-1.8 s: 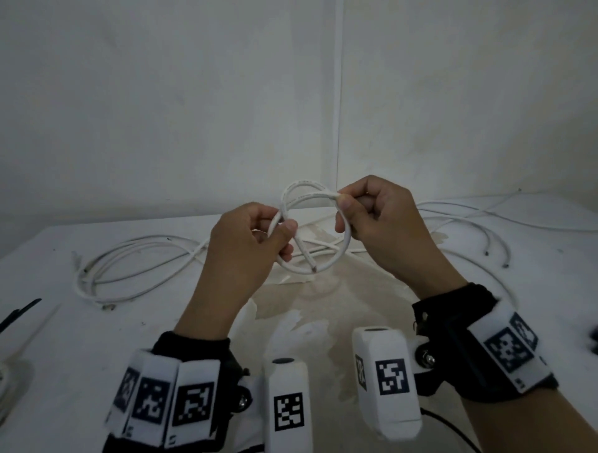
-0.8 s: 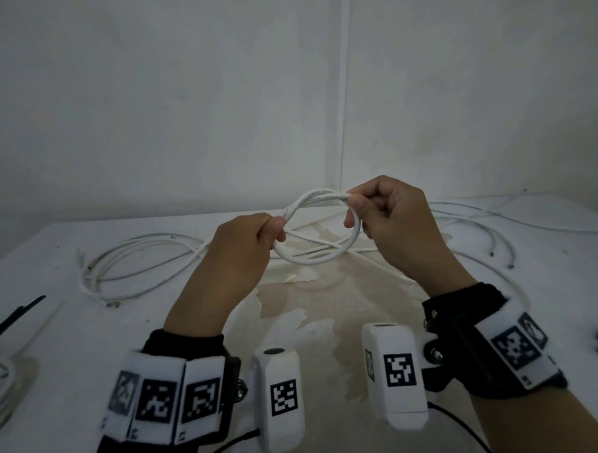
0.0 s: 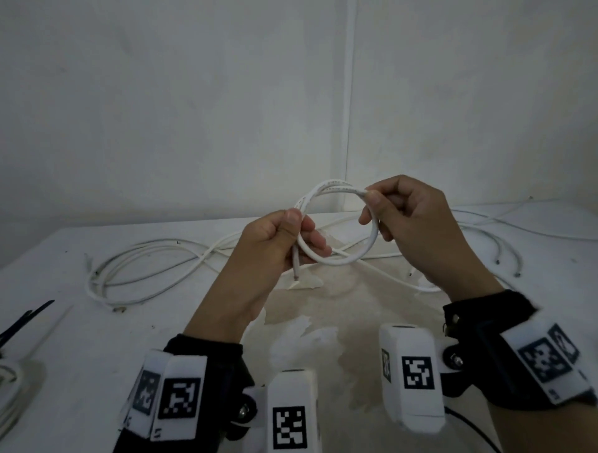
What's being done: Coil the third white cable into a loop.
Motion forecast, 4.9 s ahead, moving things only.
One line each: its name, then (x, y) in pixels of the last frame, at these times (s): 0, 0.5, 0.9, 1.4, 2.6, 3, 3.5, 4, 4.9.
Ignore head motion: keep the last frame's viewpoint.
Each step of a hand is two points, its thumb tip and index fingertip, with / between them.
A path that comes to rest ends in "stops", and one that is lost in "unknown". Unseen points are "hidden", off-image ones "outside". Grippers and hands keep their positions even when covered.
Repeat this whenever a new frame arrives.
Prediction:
white cable: (335, 223) (330, 225) (261, 195) (209, 198) (306, 293) (312, 277) (319, 259) (318, 251) (198, 202)
left hand: (295, 208)/(317, 230) (281, 206)/(305, 228) (203, 166)/(223, 187) (158, 168)/(174, 195) (288, 216)/(306, 259) (298, 204)/(304, 247) (291, 193)/(304, 234) (287, 191)/(297, 229) (153, 166)/(173, 193)
right hand: (366, 191)/(363, 197) (360, 192)/(353, 201) (382, 200)/(379, 198) (363, 238)/(372, 248) (290, 213)/(304, 231) (304, 191)/(307, 222) (308, 188)/(311, 217) (320, 185)/(322, 210) (282, 261)/(284, 265)

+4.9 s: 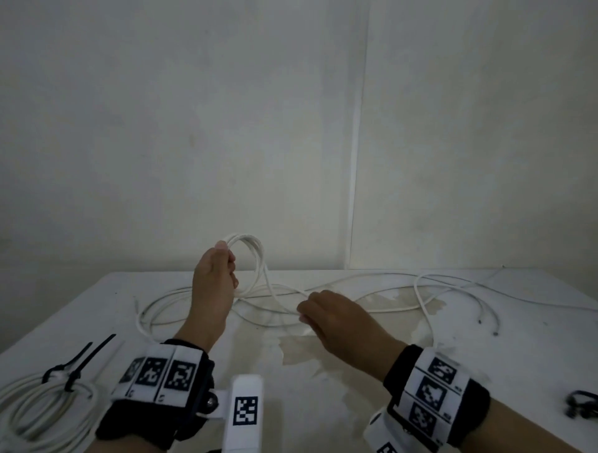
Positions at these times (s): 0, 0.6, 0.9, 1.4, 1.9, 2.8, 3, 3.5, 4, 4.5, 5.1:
white cable: (249, 266) (290, 334) (306, 335) (304, 304) (303, 294) (312, 306) (311, 307) (301, 309) (314, 309) (333, 313) (331, 323)
left hand: (221, 241)/(234, 260) (291, 287)/(300, 311) (296, 290)/(302, 316) (285, 268)/(289, 292) (277, 259)/(281, 282) (288, 273)/(292, 299) (289, 275)/(293, 301) (274, 268)/(275, 294) (282, 273)/(293, 301) (295, 294)/(320, 316) (310, 284)/(305, 313)
right hand: (303, 312)/(304, 315) (288, 306)/(296, 300) (315, 276)/(322, 281) (333, 267)/(325, 267) (330, 273)/(316, 297) (319, 302)/(315, 294) (319, 316)/(315, 289) (328, 328)/(323, 294) (341, 291)/(328, 299) (350, 282)/(337, 286) (346, 288)/(334, 308)

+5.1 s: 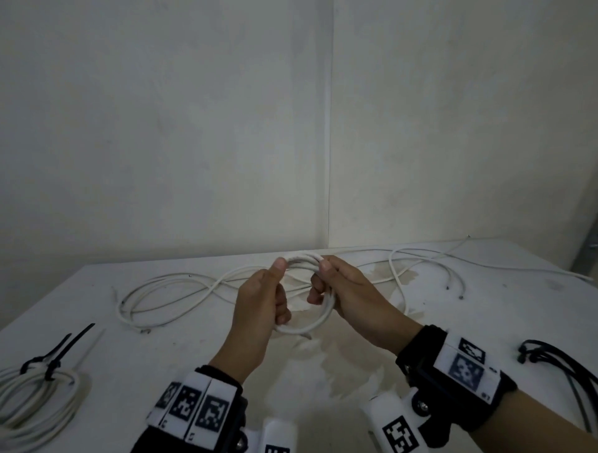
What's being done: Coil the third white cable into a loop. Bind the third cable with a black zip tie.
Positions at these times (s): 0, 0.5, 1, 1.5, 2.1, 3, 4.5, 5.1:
white cable: (304, 293) (319, 314) (334, 310) (353, 315) (399, 319) (441, 328) (363, 312) (345, 312)
black zip tie: hidden hidden hidden hidden hidden (567, 364) (372, 313) (341, 295)
left hand: (283, 258)/(279, 285) (309, 270)/(300, 297) (317, 269)/(327, 303) (337, 266)/(339, 299) (380, 269)/(387, 299) (425, 282)/(435, 307) (348, 277)/(351, 278) (324, 266)/(339, 282)
right hand: (317, 260)/(306, 278) (319, 269)/(305, 278) (337, 272)/(317, 270) (359, 272)/(335, 275) (402, 280)/(380, 275) (559, 367)/(574, 371) (372, 305)/(389, 300) (346, 310)/(335, 303)

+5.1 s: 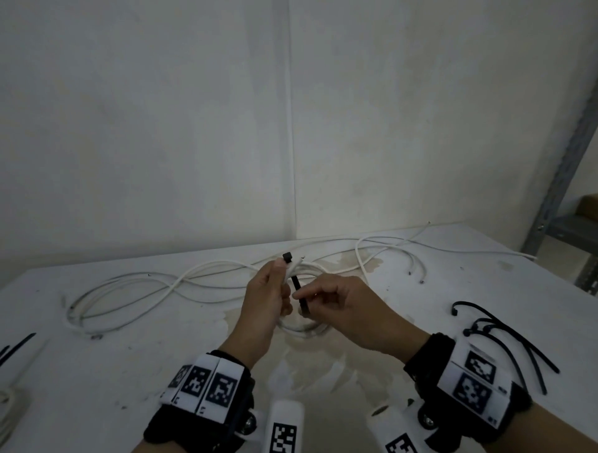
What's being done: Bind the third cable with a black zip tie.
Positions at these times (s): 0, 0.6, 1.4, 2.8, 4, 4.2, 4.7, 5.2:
white cable: (304, 304) (311, 313) (311, 315) (305, 319) (312, 325) stops
black zip tie: (298, 288) (304, 273) (304, 277) (298, 276) (310, 284) (315, 280) (318, 255) (321, 243)
left hand: (282, 258)/(297, 274) (293, 253)/(308, 279) (286, 252)/(302, 275) (288, 261)/(297, 287) (307, 272)/(310, 309) (314, 277)/(323, 299) (315, 270)/(323, 298) (317, 272)/(328, 284)
right hand: (302, 303)/(290, 296) (304, 266)/(307, 293) (304, 276)/(312, 298) (291, 267)/(301, 291) (302, 261)/(291, 270) (310, 253)/(307, 269) (305, 256)/(309, 264) (308, 243)/(314, 255)

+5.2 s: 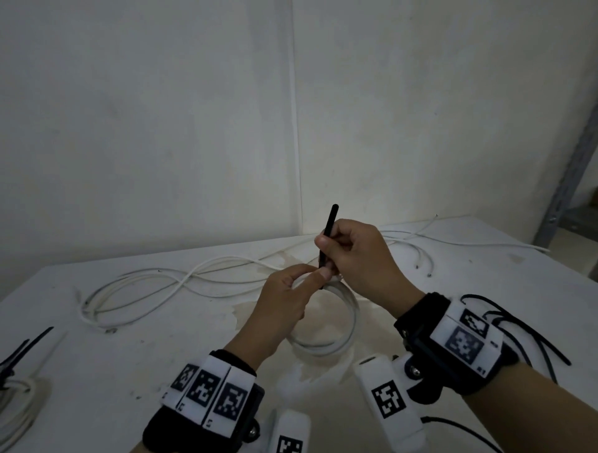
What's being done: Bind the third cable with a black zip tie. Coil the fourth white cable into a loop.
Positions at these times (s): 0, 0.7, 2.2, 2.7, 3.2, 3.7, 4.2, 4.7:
white cable: (323, 317) (298, 303) (27, 409) (8, 411) stops
black zip tie: (327, 236) (305, 244) (56, 340) (54, 359) stops
white cable: (229, 257) (229, 257) (229, 257) (229, 257) (229, 257) (225, 261) (243, 224) (291, 166)
left hand: (323, 265)/(334, 276) (275, 279)/(291, 292) outside/(4, 401) outside (128, 306)/(131, 299) (136, 305)/(138, 307) (178, 262)/(179, 262) (210, 227)/(215, 229)
right hand: (314, 237)/(320, 248) (307, 253)/(303, 279) (184, 311)/(193, 298) (209, 306)/(217, 292) (263, 284)/(273, 268) (295, 275)/(287, 269) (295, 251)/(295, 240) (241, 225)/(233, 187)

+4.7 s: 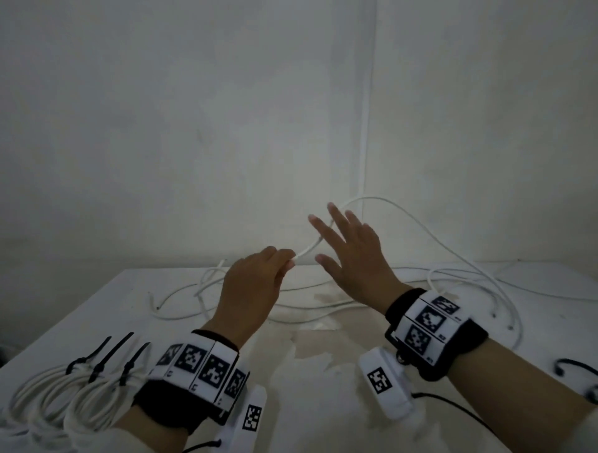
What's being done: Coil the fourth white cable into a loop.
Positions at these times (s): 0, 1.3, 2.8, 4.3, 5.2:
white cable: (364, 197) (323, 240) (301, 303) (315, 313) (332, 305)
left hand: (293, 255)/(293, 257) (191, 258)/(181, 283) (279, 271)/(290, 303) (307, 284)/(305, 303) (316, 310)/(306, 313)
right hand: (316, 254)/(311, 216) (400, 246)/(406, 248) (324, 265)/(312, 264) (321, 278)/(322, 287) (334, 279)/(341, 288)

